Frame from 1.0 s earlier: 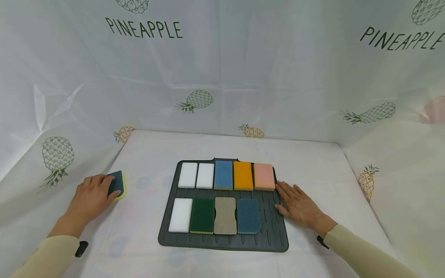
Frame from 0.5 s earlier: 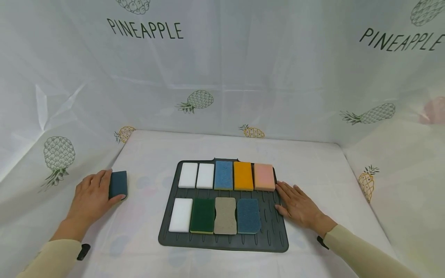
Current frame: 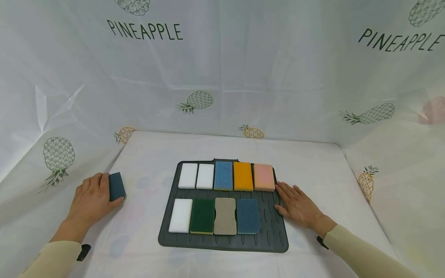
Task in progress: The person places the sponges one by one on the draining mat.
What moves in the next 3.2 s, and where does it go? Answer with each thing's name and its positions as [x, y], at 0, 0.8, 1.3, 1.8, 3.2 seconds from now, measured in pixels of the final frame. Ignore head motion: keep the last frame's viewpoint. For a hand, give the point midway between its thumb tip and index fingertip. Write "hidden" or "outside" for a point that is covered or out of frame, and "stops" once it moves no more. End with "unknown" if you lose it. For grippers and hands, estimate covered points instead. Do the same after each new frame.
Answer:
blue and yellow scouring sponge: [115, 187] [122, 180] [138, 171] [158, 167] [269, 201]
left hand: [110, 189] [112, 184] [130, 174] [152, 169] [269, 203]

